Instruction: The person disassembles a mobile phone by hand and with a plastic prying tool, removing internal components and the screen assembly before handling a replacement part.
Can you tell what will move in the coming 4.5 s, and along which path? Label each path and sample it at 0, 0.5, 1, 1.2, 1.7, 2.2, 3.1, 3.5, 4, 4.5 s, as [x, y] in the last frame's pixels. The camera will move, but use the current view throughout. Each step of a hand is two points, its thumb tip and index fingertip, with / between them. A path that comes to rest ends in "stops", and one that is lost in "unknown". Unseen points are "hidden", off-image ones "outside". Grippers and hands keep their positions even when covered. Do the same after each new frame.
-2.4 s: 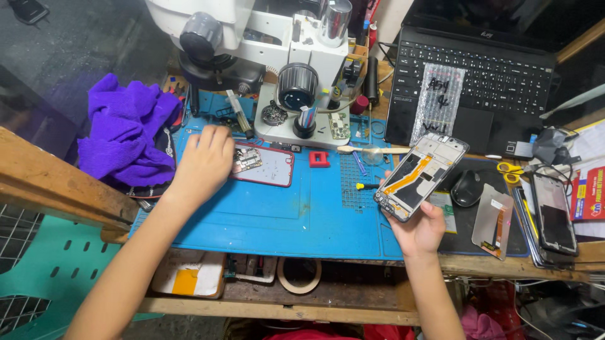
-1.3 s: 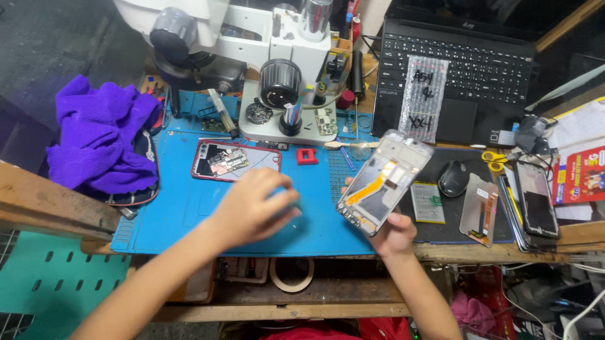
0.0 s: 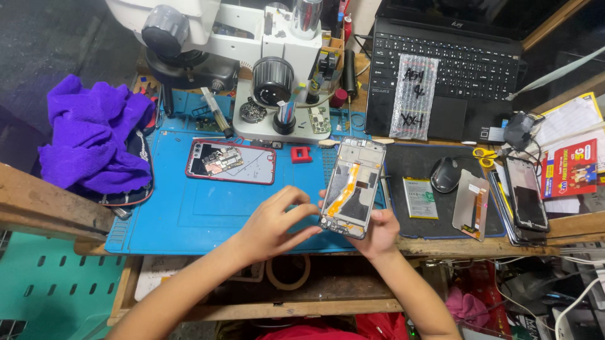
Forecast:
phone midframe with orange flex cable: [354, 187] [357, 191] [354, 193] [355, 193] [361, 200] [363, 202] [363, 196] [362, 195] [361, 192] [333, 178]
left hand: [319, 233]/[317, 213] [319, 230]/[322, 215] [307, 234]/[313, 220] [308, 235]/[312, 219] [308, 238]/[315, 219] [309, 233]/[314, 222] [313, 234]/[318, 223] [314, 241]/[321, 226] [315, 235]/[324, 222] [315, 219]/[311, 162]
right hand: [377, 212]/[339, 179] [371, 222]/[339, 185] [363, 226]/[336, 189] [363, 227]/[336, 188] [362, 241]/[342, 190] [367, 243]/[344, 191] [374, 231]/[340, 192] [375, 228]/[341, 190] [380, 224]/[343, 189] [359, 199]/[338, 184]

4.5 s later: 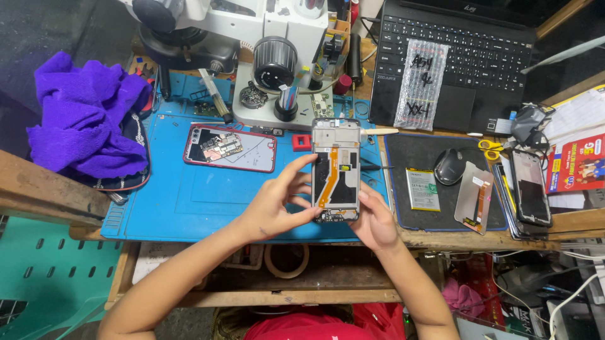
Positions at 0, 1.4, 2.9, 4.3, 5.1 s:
phone midframe with orange flex cable: [337, 171] [324, 167] [325, 174] [334, 205] [334, 207]
left hand: [318, 213]/[315, 154] [306, 206]/[293, 152] [305, 198]/[310, 181] [319, 205]/[318, 194] [318, 180]/[321, 164]
right hand: [362, 193]/[341, 177] [323, 216]/[329, 205] [338, 207]/[340, 189] [353, 209]/[355, 205] [351, 180]/[353, 189]

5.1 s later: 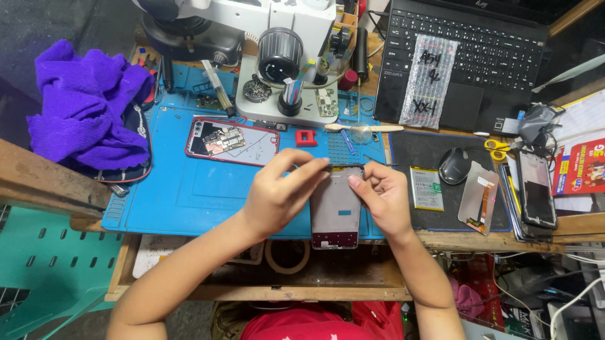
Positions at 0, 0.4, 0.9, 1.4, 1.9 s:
phone midframe with orange flex cable: [336, 206] [337, 209] [360, 191] [449, 189] [350, 211]
left hand: [320, 178]/[323, 162] [310, 178]/[319, 163] [282, 169]/[281, 166] [110, 270]/[113, 255] [195, 224]/[189, 199]
right hand: [353, 179]/[356, 188] [353, 177]/[359, 189] [382, 162]/[385, 170] [490, 173]/[487, 174] [362, 180]/[372, 189]

